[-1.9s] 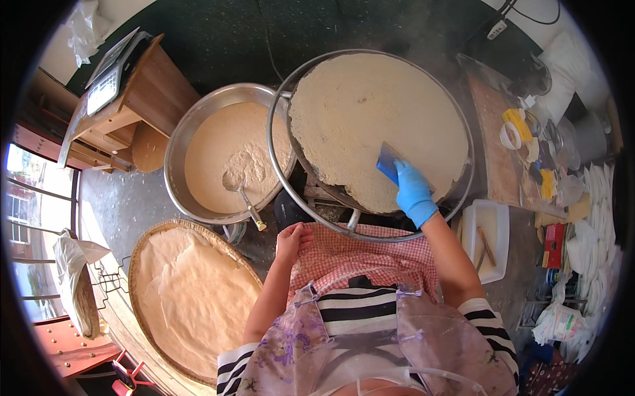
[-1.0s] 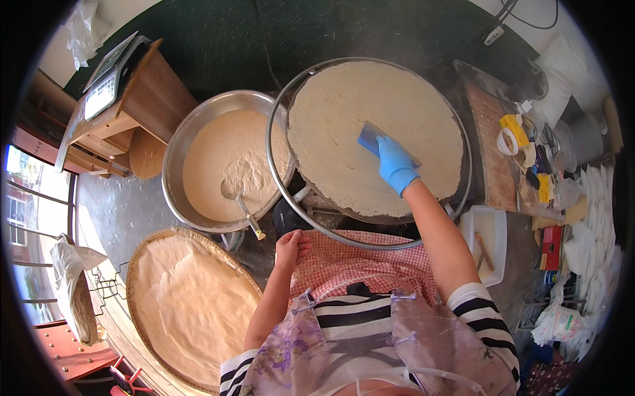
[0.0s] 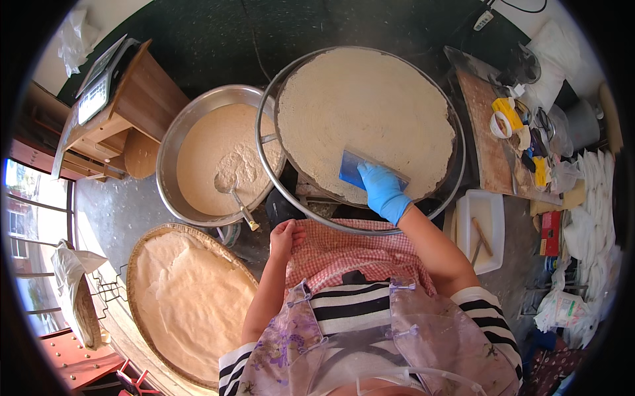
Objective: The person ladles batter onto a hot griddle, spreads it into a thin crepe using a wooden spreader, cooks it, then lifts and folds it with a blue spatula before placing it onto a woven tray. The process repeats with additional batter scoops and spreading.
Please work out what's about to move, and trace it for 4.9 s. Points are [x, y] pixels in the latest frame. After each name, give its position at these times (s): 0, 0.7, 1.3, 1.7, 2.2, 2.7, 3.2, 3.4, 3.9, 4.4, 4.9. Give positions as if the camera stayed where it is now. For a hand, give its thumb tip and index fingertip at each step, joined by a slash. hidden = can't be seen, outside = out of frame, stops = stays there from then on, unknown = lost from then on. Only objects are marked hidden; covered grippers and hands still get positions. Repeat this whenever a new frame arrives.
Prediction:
blue spatula: [367, 172] [382, 192] [415, 157] [398, 130] [425, 129] [443, 114] [392, 119] [389, 133] [422, 116] [399, 112] [438, 135]
left hand: [292, 220]/[295, 221] [291, 220]/[294, 222] [289, 218]/[292, 220] [288, 218]/[292, 220] [286, 220]/[290, 223] [278, 215]/[282, 217] [288, 219]/[293, 221] stops
right hand: [373, 185]/[363, 167] [396, 208]/[387, 189] [425, 161]/[433, 150] [405, 129]/[416, 124] [428, 127]/[433, 129] [447, 126]/[448, 126] [393, 123]/[391, 122] [389, 135]/[387, 133] [428, 129]/[427, 123] [407, 111]/[416, 106] [441, 135]/[446, 137]

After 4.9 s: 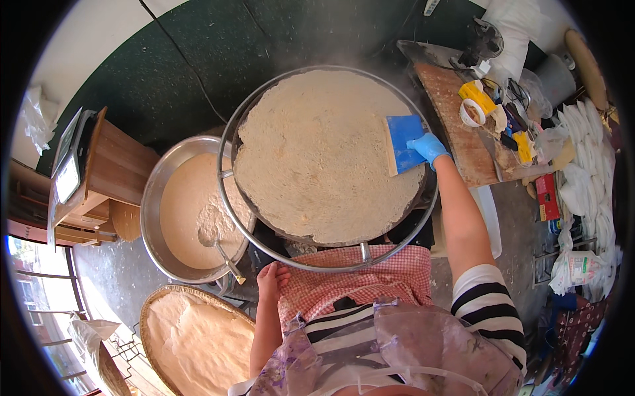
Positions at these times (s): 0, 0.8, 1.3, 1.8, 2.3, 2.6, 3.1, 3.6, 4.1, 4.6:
blue spatula: [406, 145] [324, 98] [281, 129] [388, 194] [373, 238] [372, 239] [356, 245] [328, 263] [300, 248] [270, 227]
left hand: [273, 263]/[279, 264] [275, 264]/[280, 265] [275, 264]/[280, 263] [248, 227]/[254, 226] [318, 257]/[321, 257] [311, 261]/[317, 262] [270, 268]/[274, 267] [271, 267]/[275, 266] [273, 262]/[278, 261] [294, 247]/[300, 248]
right hand: [409, 144]/[415, 144] [334, 111]/[321, 92] [281, 141]/[279, 139] [399, 194]/[392, 188] [385, 248]/[378, 236] [384, 248]/[376, 237] [368, 257]/[361, 246] [357, 266]/[343, 254] [319, 256]/[309, 244] [286, 232]/[287, 227]

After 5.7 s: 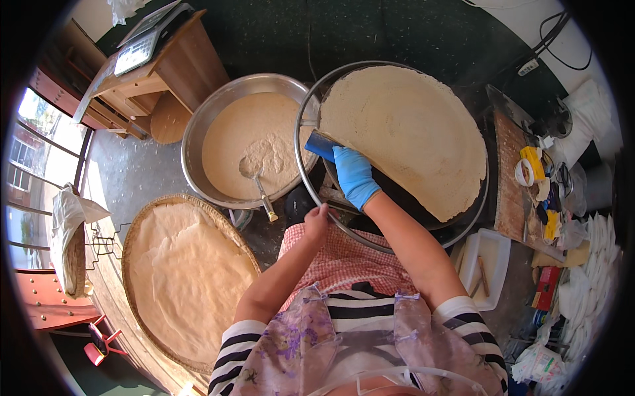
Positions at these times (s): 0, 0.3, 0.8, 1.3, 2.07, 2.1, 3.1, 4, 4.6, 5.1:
blue spatula: [325, 147] [324, 140] [332, 131] [357, 113] hidden hidden [415, 222] [476, 192] [446, 181] [441, 190]
large thin crepe: [405, 139] [404, 135] [405, 133] [422, 132] [436, 128] [435, 128] [423, 136] [212, 285] [163, 285] [167, 283]
left hand: [327, 202]/[332, 208] [339, 207]/[342, 213] [355, 226]/[357, 230] [304, 216]/[305, 214] [301, 216]/[304, 212] [301, 216]/[303, 212] [369, 185]/[378, 176] [167, 244]/[166, 231] [197, 310]/[198, 309] [212, 314]/[213, 317]
right hand: [338, 154]/[339, 156] [336, 148]/[337, 150] [346, 139]/[347, 142] [371, 122]/[373, 120] [403, 125]/[407, 117] [405, 128]/[409, 120] [423, 245]/[428, 227] [475, 207]/[480, 201] [450, 198]/[460, 186] [444, 206]/[453, 194]

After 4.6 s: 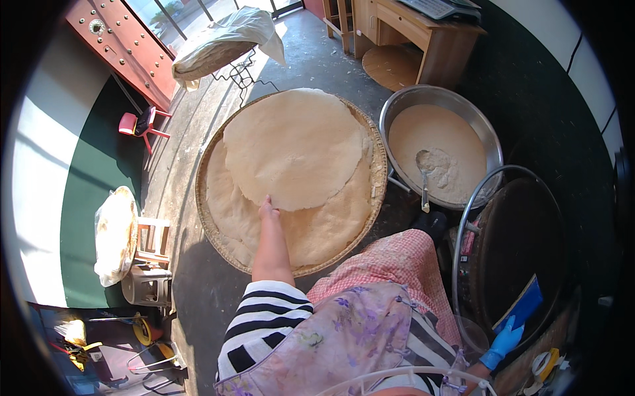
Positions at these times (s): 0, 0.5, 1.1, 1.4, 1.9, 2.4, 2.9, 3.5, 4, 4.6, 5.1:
blue spatula: [522, 306] [515, 308] [508, 307] [489, 280] [519, 356] [505, 384] stops
large thin crepe: [293, 149] [293, 154] [287, 153] [287, 154] [315, 147] [294, 154] stops
metal ladle: [425, 175] [425, 175] [425, 175] [425, 175] [425, 175] [425, 174] [433, 173] [450, 151] [447, 149] [450, 176] [448, 185]
left hand: [266, 194]/[267, 194] [270, 209]/[268, 212] [264, 207]/[256, 212] [262, 204]/[249, 206] [321, 175]/[307, 164] [404, 176]/[399, 178] [412, 169]/[413, 172] [417, 177]/[412, 171] [420, 173]/[416, 171] [430, 191]/[425, 192] [417, 191]/[422, 196]
right hand: [514, 317]/[522, 318] [508, 319]/[515, 318] [496, 321]/[507, 317] [482, 299]/[493, 287] [514, 361]/[515, 364] outside outside [426, 393]/[421, 395] [431, 395]/outside outside outside

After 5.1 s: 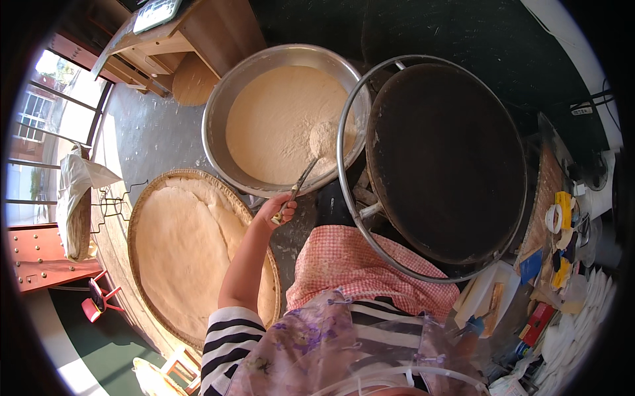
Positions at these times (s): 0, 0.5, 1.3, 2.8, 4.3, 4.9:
metal ladle: [310, 166] [290, 160] [311, 126] [294, 152] [287, 176] [287, 176]
wooden T-shaped spreader: [492, 309] [500, 309] [513, 269] [424, 130] [444, 191] [425, 156]
left hand: [289, 194]/[299, 193] [262, 189]/[277, 188] [274, 170]/[287, 170] [284, 196]/[291, 199] [348, 183]/[349, 189] [371, 228]/[372, 230]
right hand: [480, 314]/[474, 317] [479, 301]/[475, 313] [478, 261]/[481, 254] [433, 182]/[435, 154] [455, 240]/[456, 210] [436, 204]/[436, 174]

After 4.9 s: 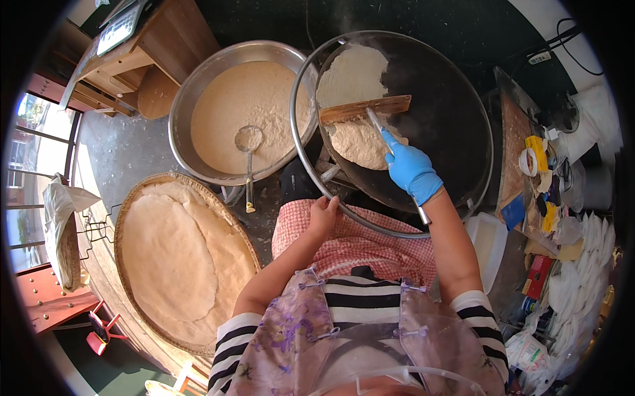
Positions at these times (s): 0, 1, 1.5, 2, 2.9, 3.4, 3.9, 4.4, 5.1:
wooden T-shaped spreader: [368, 111] [381, 129] [392, 141] [397, 133] [381, 120] [371, 120] [383, 133] [395, 141] [378, 135]
left hand: [337, 198]/[340, 200] [330, 185]/[332, 194] [319, 187]/[324, 194] [320, 177]/[323, 185] [314, 170]/[317, 178] [331, 192]/[334, 195] [307, 174]/[311, 176] [315, 173]/[318, 179] [323, 186]/[327, 191]
right hand: [392, 157]/[386, 129] [405, 183]/[399, 154] [413, 188]/[408, 158] [418, 179]/[415, 150] [405, 168]/[398, 140] [399, 171]/[393, 142] [412, 183]/[405, 154] [420, 188]/[415, 160] [407, 184]/[400, 154]

